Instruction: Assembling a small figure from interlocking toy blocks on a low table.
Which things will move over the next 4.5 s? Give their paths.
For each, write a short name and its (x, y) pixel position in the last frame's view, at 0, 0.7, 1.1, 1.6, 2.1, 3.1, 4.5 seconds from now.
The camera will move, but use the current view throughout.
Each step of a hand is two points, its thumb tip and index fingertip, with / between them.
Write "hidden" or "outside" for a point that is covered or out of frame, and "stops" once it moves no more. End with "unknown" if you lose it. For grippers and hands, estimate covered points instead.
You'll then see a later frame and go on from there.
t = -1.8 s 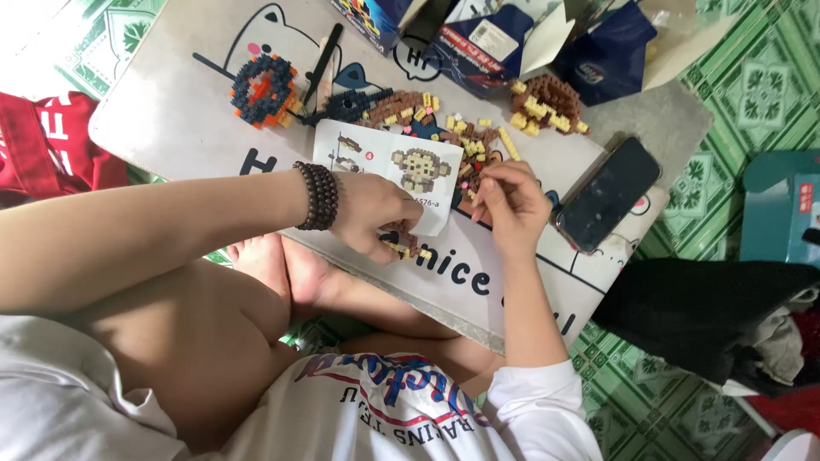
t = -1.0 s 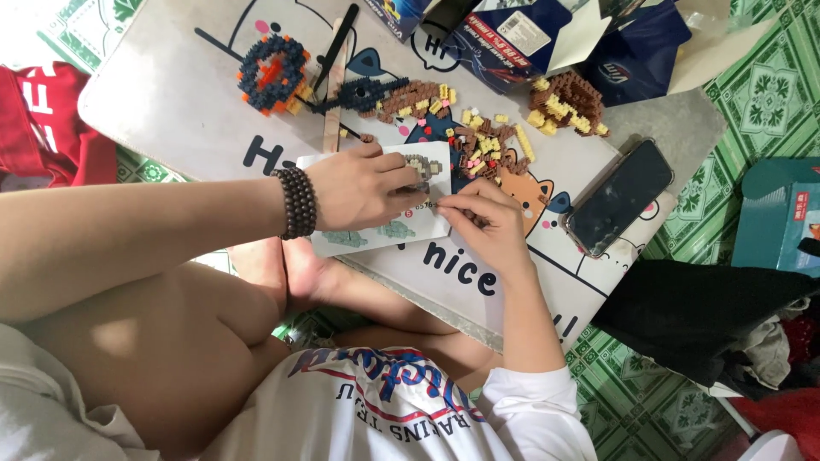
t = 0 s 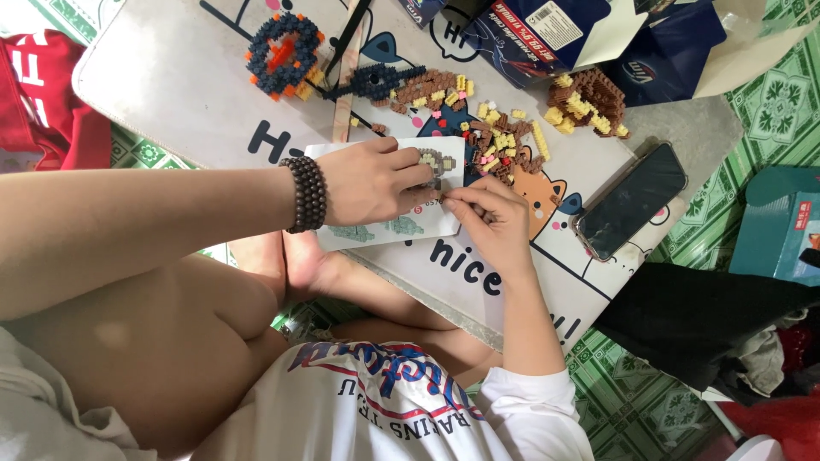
white instruction sheet: (384, 201) (387, 199) (388, 199) (392, 198) (393, 196) (392, 196) (405, 221)
right hand: (451, 195)/(450, 190) (452, 194)/(448, 189) (453, 199)/(451, 186) (456, 197)/(447, 187) (456, 197)/(449, 191) (456, 197)/(446, 191) (451, 202)/(447, 208)

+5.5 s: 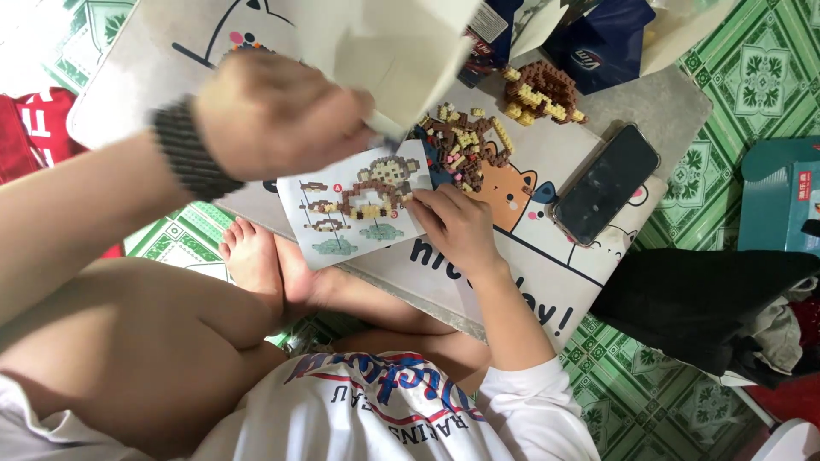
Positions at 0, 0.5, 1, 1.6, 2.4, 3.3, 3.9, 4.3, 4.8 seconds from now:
small brown and yellow block ring: (370, 201) (370, 201) (370, 201) (370, 201) (371, 199) (381, 177) (374, 190) stops
large brown and yellow block figure: (542, 93) (542, 93) (542, 93) (542, 93) (542, 98) (401, 198) (392, 200) stops
open blue Vim cardboard box: (384, 58) (264, 158) (180, 228) hidden hidden hidden hidden hidden (113, 193)
right hand: (409, 201)/(415, 199) (407, 202)/(412, 197) (412, 201)/(407, 193) (557, 153)/(570, 137) (543, 124)/(575, 109) (411, 214)/(432, 186) (421, 215)/(444, 173) (428, 204)/(425, 191) (430, 202)/(426, 190)

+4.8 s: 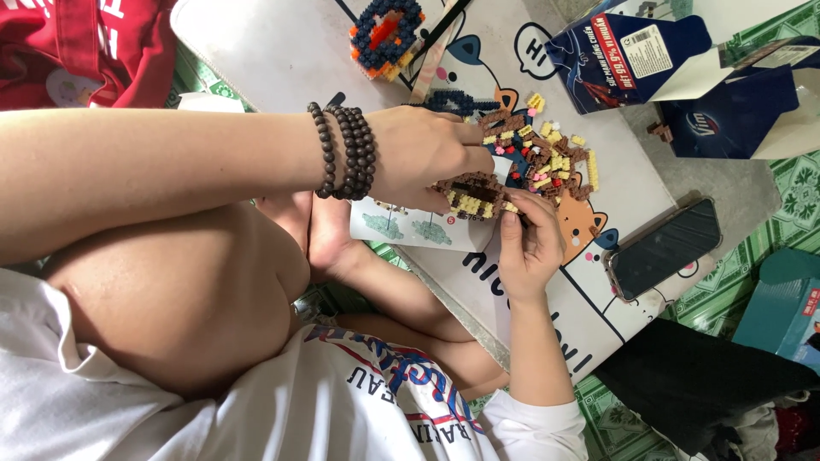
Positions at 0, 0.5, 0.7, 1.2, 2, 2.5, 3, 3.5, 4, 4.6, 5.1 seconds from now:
small brown and yellow block ring: (464, 184) (481, 152) (482, 155) (477, 160) (472, 164) (472, 165) (474, 168) (473, 171) (477, 176) (468, 189) (469, 190)
left hand: (446, 205)/(477, 171) (459, 172)/(497, 130) (465, 175)/(502, 126) (463, 184)/(484, 146) (447, 179)/(478, 144) (449, 184)/(466, 147) (457, 187)/(473, 149) (455, 189)/(480, 148) (455, 191)/(500, 150) (440, 211)/(477, 175) (440, 210)/(472, 173)
right hand: (513, 210)/(514, 197) (515, 235)/(515, 229) (493, 230)/(496, 227) (487, 224)/(493, 218) (486, 222)/(492, 218) (484, 223)/(484, 220) (481, 224)/(486, 218) (479, 225)/(484, 219) (485, 227)/(484, 222) (481, 221)/(485, 222) (483, 219)/(489, 221)

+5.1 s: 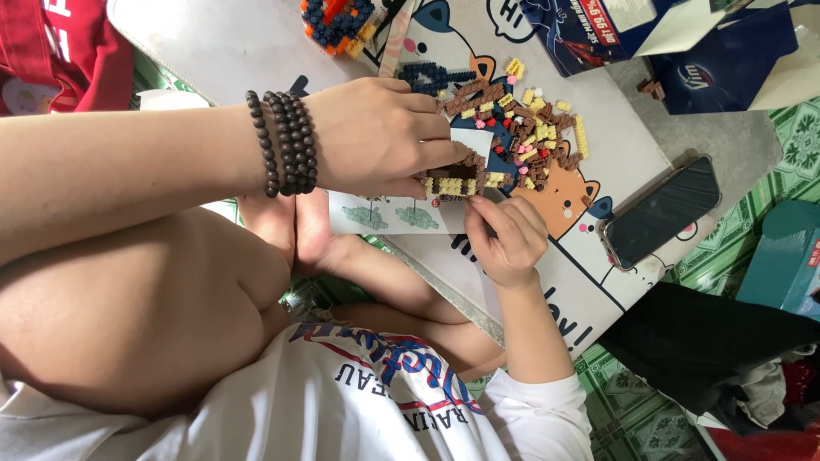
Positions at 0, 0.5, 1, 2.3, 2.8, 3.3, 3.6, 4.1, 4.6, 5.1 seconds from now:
large brown and yellow block figure: (451, 182) (450, 182) (450, 182) (464, 174) (470, 189) (478, 194) (476, 189) (469, 187) (472, 188) (485, 185)
left hand: (424, 193)/(454, 152) (427, 189)/(458, 153) (418, 188)/(464, 153) (437, 176)/(441, 173) (455, 185)/(472, 172) (480, 180)/(465, 180) (488, 174)/(471, 164) (475, 174)/(458, 160) (479, 175)/(465, 163) (474, 175)/(473, 169)
right hand: (471, 199)/(477, 201) (471, 197)/(475, 195) (471, 196)/(473, 193) (477, 198)/(496, 181) (480, 199)/(494, 179) (476, 200)/(489, 184) (483, 204)/(497, 181) (482, 204)/(492, 183) (481, 203)/(491, 184) (481, 202)/(524, 168)

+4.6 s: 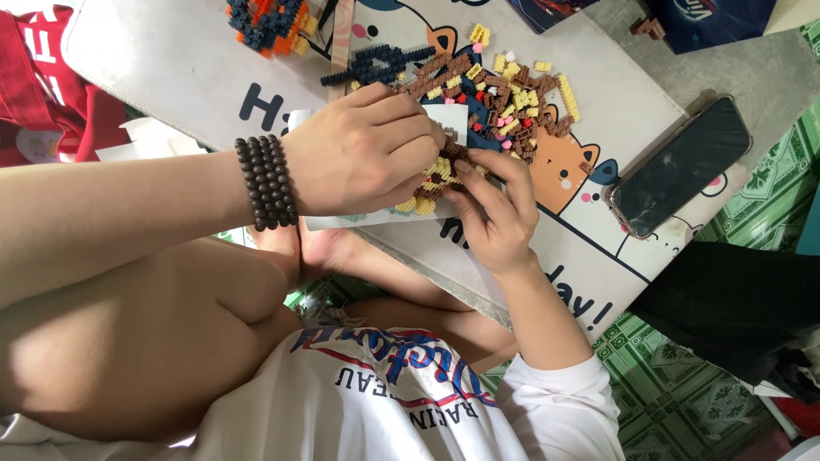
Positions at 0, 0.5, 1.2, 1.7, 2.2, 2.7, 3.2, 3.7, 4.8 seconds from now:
large brown and yellow block figure: (438, 175) (451, 170) (440, 166) (427, 187) (431, 186) (431, 182) (434, 178) (434, 176) (425, 156)
left hand: (439, 161)/(423, 150) (435, 161)/(432, 155) (407, 151)/(443, 145) (423, 205)/(460, 158) (431, 198)/(454, 161) (427, 185)/(451, 156) (424, 192)/(453, 150) (414, 190)/(453, 146) (379, 142)/(343, 171)
right hand: (456, 188)/(463, 167) (454, 188)/(494, 145) (456, 190)/(483, 162) (451, 208)/(460, 189) (457, 197)/(462, 185) (457, 190)/(462, 184) (452, 184)/(461, 172) (454, 183)/(460, 172) (492, 173)/(487, 152)

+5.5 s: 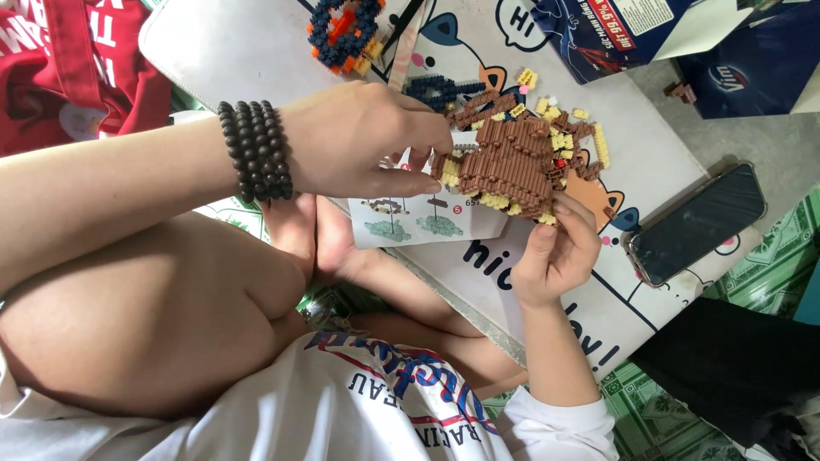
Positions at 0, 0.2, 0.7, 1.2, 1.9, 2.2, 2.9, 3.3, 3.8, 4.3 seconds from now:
large brown and yellow block figure: (505, 170) (508, 168) (486, 187) (474, 182) (467, 181) (478, 188) (476, 199) (471, 197) stops
left hand: (437, 189)/(433, 159) (444, 182)/(436, 155) (448, 167)/(401, 163) (429, 182)/(391, 159) (422, 191)/(446, 135) (442, 207)/(476, 153) (444, 203)/(482, 165) (443, 214)/(476, 166) (439, 217)/(485, 167) (438, 206)/(480, 169)
right hand: (547, 228)/(562, 213) (545, 229)/(559, 212) (543, 216)/(546, 200) (526, 212)/(533, 197) (504, 213)/(518, 194) (491, 217)/(518, 185) (472, 221)/(509, 183) (471, 220)/(506, 185) stops

